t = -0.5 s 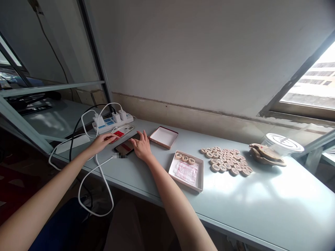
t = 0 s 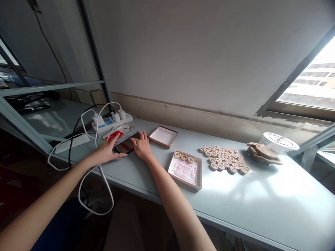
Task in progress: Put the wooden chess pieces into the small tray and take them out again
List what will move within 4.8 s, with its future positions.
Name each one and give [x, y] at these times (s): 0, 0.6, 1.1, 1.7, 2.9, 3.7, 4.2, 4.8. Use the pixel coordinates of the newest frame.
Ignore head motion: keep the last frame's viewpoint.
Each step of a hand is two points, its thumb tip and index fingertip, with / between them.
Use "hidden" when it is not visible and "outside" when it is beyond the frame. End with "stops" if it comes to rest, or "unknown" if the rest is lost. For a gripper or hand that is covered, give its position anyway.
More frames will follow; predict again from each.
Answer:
round wooden chess piece: hidden hidden hidden hidden [205, 150] [181, 154] [179, 156] [177, 158]
round wooden chess piece: hidden hidden hidden hidden hidden [210, 149] [210, 150] [185, 159]
left hand: [125, 153]/[119, 133] [126, 155]/[123, 135] [128, 147]/[125, 134] [194, 159]/[193, 153] [187, 152]/[185, 154] [185, 147]/[184, 149] [185, 159]/[186, 149] [185, 151]/[186, 149]
right hand: [132, 138]/[130, 139] [131, 139]/[130, 140] [185, 139]/[182, 136] [210, 154]/[209, 151] [208, 150]/[205, 145] [181, 159]/[182, 154] [210, 149]/[209, 147] [190, 162]/[189, 157]

